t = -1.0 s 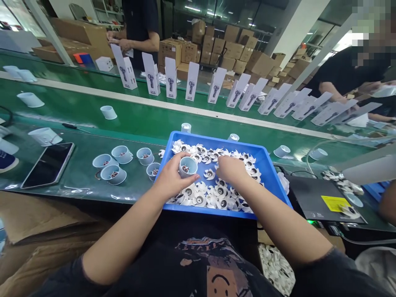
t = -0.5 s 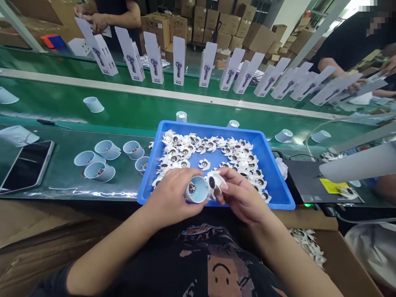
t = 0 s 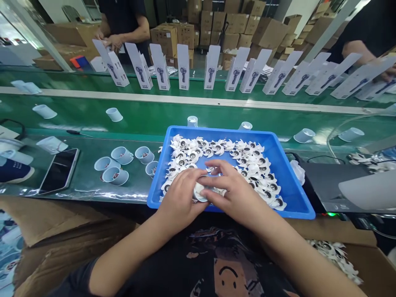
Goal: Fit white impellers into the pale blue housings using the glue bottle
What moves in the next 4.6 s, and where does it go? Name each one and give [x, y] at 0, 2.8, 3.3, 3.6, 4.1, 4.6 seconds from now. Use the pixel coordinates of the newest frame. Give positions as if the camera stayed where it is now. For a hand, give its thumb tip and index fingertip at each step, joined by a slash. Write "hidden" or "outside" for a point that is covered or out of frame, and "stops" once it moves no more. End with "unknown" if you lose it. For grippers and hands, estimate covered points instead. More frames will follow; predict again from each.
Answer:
white glue bottle: [371, 190] hidden hidden hidden hidden outside
pale blue housing: [200, 190] [173, 122] stops
pale blue housing: [114, 114] [276, 215] [209, 180] [179, 168] [185, 180] [188, 179]
left hand: [205, 192]/[207, 176] [302, 243]/[287, 205] [219, 190]/[215, 165] [191, 174]/[182, 159] [195, 190]/[194, 168] [199, 189]/[196, 163]

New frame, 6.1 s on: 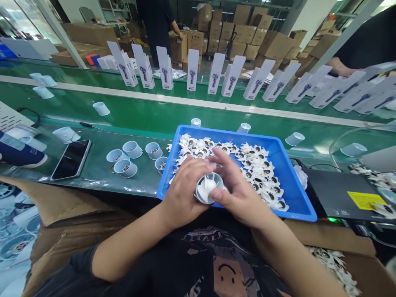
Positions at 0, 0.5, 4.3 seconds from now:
pale blue housing: [209, 188] [213, 191] [184, 118]
pale blue housing: [153, 150] [153, 150] [201, 171]
left hand: [216, 192]/[216, 172] [210, 193]/[222, 181] [211, 177]/[207, 163]
right hand: [209, 191]/[208, 153] [207, 183]/[195, 169] [261, 151]/[262, 145]

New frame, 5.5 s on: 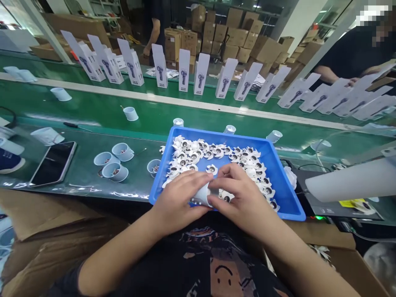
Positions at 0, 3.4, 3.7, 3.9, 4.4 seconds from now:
pale blue housing: [203, 195] [155, 123] stops
pale blue housing: [130, 113] [180, 157] [176, 155] [177, 157] [183, 163]
white impeller: [210, 194] [154, 121] stops
left hand: [209, 199]/[216, 177] [194, 161]/[184, 148] [190, 158]/[178, 145] [193, 165]/[176, 147] [194, 174]/[189, 150]

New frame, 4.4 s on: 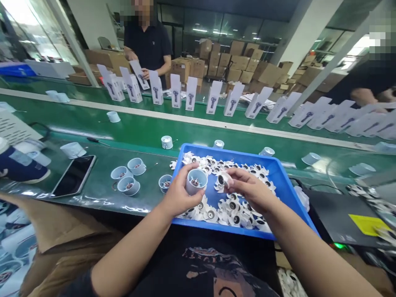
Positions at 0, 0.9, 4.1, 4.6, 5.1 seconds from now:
white glue bottle: [359, 208] [359, 208] hidden hidden [390, 200]
pale blue housing: [196, 181] [209, 206] [212, 144] stops
pale blue housing: [137, 166] [137, 166] [272, 223] [256, 217] [194, 177]
white impeller: [223, 180] [213, 206] hidden hidden hidden
left hand: [205, 192]/[200, 168] [215, 207]/[221, 194] [288, 245]/[287, 214] [264, 236]/[264, 197] [207, 183]/[198, 169]
right hand: [219, 180]/[217, 182] [215, 207]/[210, 203] unknown

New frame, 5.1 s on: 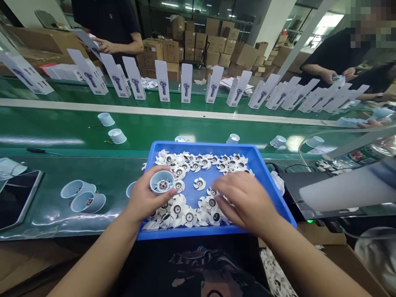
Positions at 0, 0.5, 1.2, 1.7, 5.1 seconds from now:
pale blue housing: [162, 183] [168, 179] [165, 188] [167, 197] [169, 138]
pale blue housing: [106, 119] [106, 119] [106, 119] [106, 119] [267, 232]
white impeller: hidden hidden [189, 173] [162, 198] hidden
left hand: [177, 188]/[168, 172] [172, 186]/[161, 168] [160, 202]/[158, 175] [159, 206]/[163, 183] [298, 264]/[279, 220]

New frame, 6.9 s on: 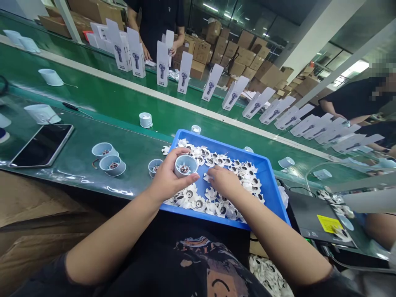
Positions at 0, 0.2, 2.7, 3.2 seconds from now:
pale blue housing: [186, 167] [188, 173] [186, 119] [186, 119]
left hand: [198, 176]/[188, 153] [199, 185]/[189, 161] unknown
right hand: [207, 181]/[209, 176] [202, 177]/[206, 173] [257, 213]/[250, 210] outside

